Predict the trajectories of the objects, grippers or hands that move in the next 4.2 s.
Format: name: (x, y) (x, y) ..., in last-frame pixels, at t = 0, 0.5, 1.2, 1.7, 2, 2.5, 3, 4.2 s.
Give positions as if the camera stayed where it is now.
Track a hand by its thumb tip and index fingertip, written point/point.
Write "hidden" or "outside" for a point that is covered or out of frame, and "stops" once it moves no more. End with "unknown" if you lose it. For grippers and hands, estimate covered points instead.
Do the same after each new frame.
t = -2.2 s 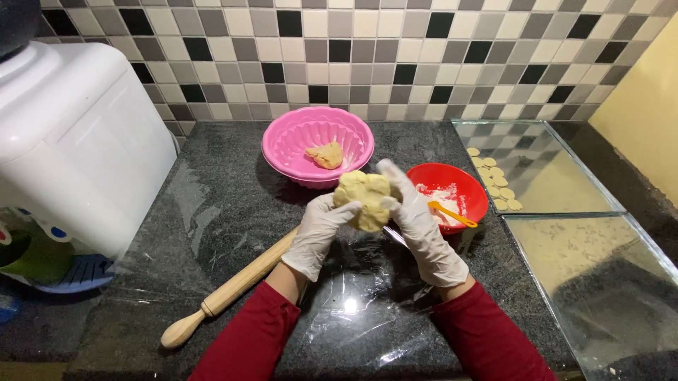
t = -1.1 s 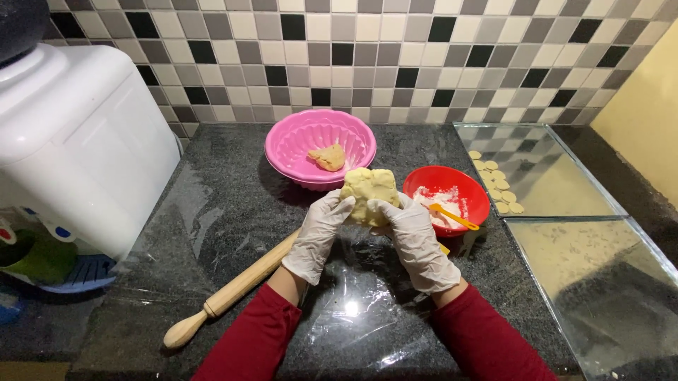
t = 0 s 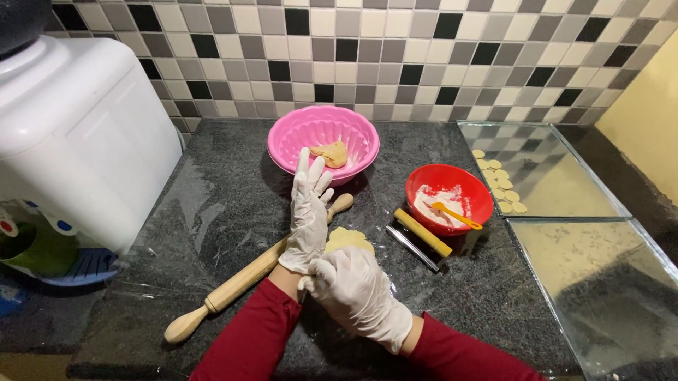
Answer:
flattened pale yellow dough: (349, 248) (349, 248) (344, 253) (371, 206) (371, 216) stops
left hand: (297, 175)/(304, 150) (326, 179)/(293, 148) (321, 175)/(323, 164) (359, 191)/(354, 178) (371, 205)/(367, 199) (381, 205)/(375, 209) (363, 192)/(363, 203) (373, 210)/(367, 221)
right hand: (305, 273)/(320, 265) (295, 300)/(304, 299) (335, 266)/(355, 239) (360, 197)/(376, 197) (359, 200)/(374, 184) (353, 192)/(363, 190) (358, 189)/(366, 192) (347, 205)/(356, 192)

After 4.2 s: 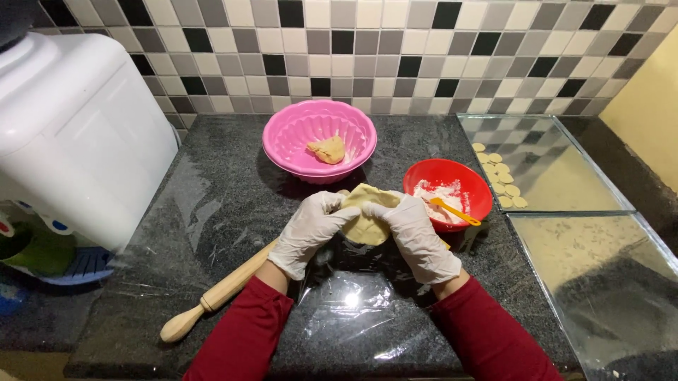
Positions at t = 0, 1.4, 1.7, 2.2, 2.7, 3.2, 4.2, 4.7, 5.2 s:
flattened pale yellow dough: (368, 214) (361, 223) (364, 224) (346, 197) (360, 199) (364, 217) (365, 222) (362, 228) (364, 230)
left hand: (369, 208)/(362, 219) (368, 199)/(366, 205) (375, 198)/(371, 207) (333, 179)/(335, 179) (358, 206)/(343, 172) (372, 213)/(366, 209) (365, 203)/(364, 195) (363, 206)/(365, 202) (367, 213)/(367, 204)
right hand: (341, 204)/(351, 190) (371, 200)/(366, 202) (370, 202)/(367, 202) (339, 209)/(335, 212) (370, 202)/(371, 197) (361, 207)/(363, 202) (369, 201)/(370, 197) (363, 207)/(364, 204) (363, 207)/(364, 203)

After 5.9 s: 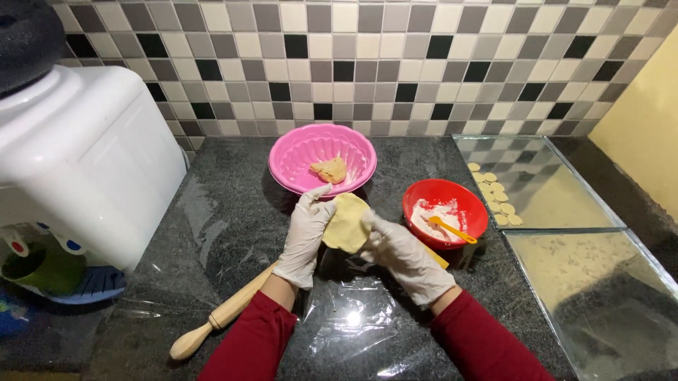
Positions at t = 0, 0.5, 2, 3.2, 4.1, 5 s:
flattened pale yellow dough: (346, 222) (357, 233) (357, 225) (363, 252) (363, 245) (352, 236)
left hand: (336, 204)/(329, 188) (359, 220)/(355, 220) (345, 204)/(340, 201) (368, 227)/(366, 225) (374, 232)/(367, 219) (346, 209)/(348, 212)
right hand: (368, 214)/(359, 224) (359, 227)/(363, 227) (348, 215)/(347, 215) (360, 225)/(360, 230) (358, 211)/(354, 213) (338, 230)/(345, 232)

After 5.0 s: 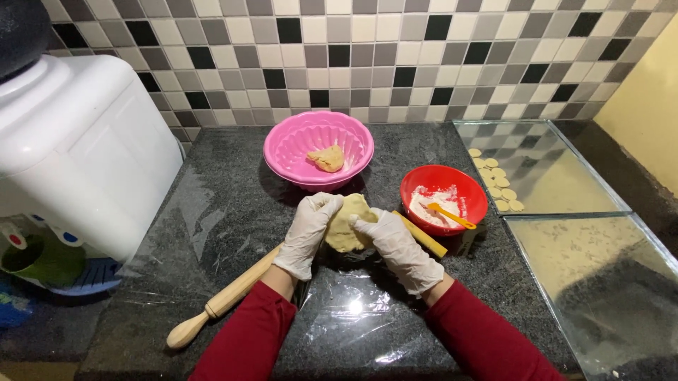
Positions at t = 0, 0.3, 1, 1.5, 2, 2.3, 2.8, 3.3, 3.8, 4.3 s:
flattened pale yellow dough: (349, 223) (356, 219) (361, 223) (350, 221) (353, 204) (355, 214) (347, 203) (353, 209) (357, 213) (353, 209)
left hand: (343, 197)/(345, 200) (349, 197)/(351, 198) (362, 228)/(357, 211) (352, 200)/(352, 189) (346, 198)/(347, 179) (364, 210)/(358, 194) (346, 194)/(344, 183) (352, 198)/(350, 187) (360, 203)/(357, 191) (353, 198)/(352, 186)
right hand: (334, 217)/(341, 219) (349, 208)/(356, 205) (341, 216)/(352, 212) (351, 217)/(350, 206) (345, 199)/(346, 199) (344, 205)/(354, 217) (339, 199)/(341, 203) (336, 205)/(344, 203) (339, 200)/(346, 197) (367, 200)/(370, 211)

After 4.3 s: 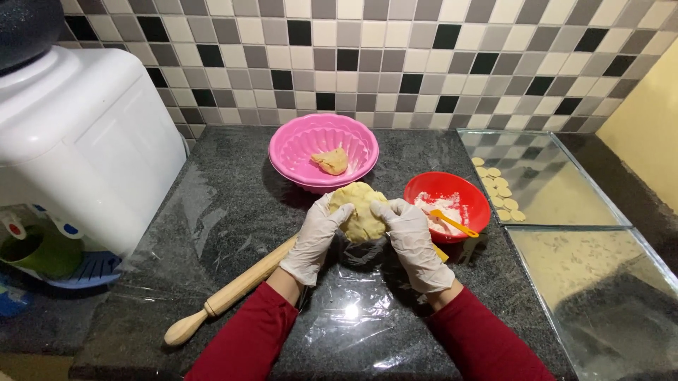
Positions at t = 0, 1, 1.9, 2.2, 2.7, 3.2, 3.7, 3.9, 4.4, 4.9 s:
flattened pale yellow dough: (357, 212) (366, 227) (365, 233) (362, 233) (359, 226) (378, 213) (356, 218) (362, 226) (369, 222) (369, 232)
left hand: (358, 200)/(357, 189) (376, 217)/(374, 205) (363, 211)/(365, 215) (360, 206)/(365, 211) (357, 205)/(360, 204) (343, 195)/(347, 185) (348, 198)/(350, 210) (363, 197)/(364, 211) (376, 217)/(374, 203) (376, 238)/(363, 178)
right hand: (372, 203)/(374, 215) (365, 202)/(363, 199) (362, 210)/(362, 218) (363, 209)/(363, 217) (362, 204)/(360, 207) (374, 199)/(381, 191) (367, 206)/(366, 196) (369, 203)/(369, 194) (381, 203)/(377, 205) (359, 210)/(365, 213)

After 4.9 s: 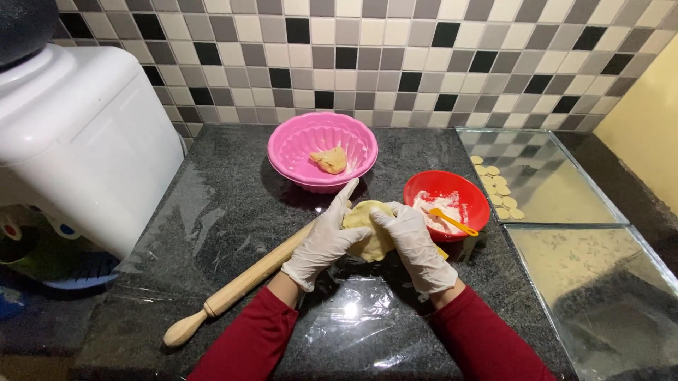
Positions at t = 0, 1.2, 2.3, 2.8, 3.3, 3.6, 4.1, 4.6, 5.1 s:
flattened pale yellow dough: (369, 231) (362, 232) (370, 221) (364, 227) (364, 219) (355, 207) (373, 193) (355, 217) (359, 225)
left hand: (376, 237)/(362, 177) (364, 215)/(361, 209) (364, 213)/(361, 217) (354, 206)/(352, 209) (368, 212)/(362, 212) (355, 203)/(351, 203) (347, 194)/(357, 194) (349, 191)/(354, 191) (365, 197)/(368, 198)
right hand: (359, 209)/(365, 212) (348, 211)/(359, 217) (350, 199)/(354, 201) (342, 205)/(352, 212) (368, 198)/(368, 198) (356, 213)/(355, 216) (377, 209)/(371, 198) (365, 206)/(369, 193) (364, 209)/(366, 215)

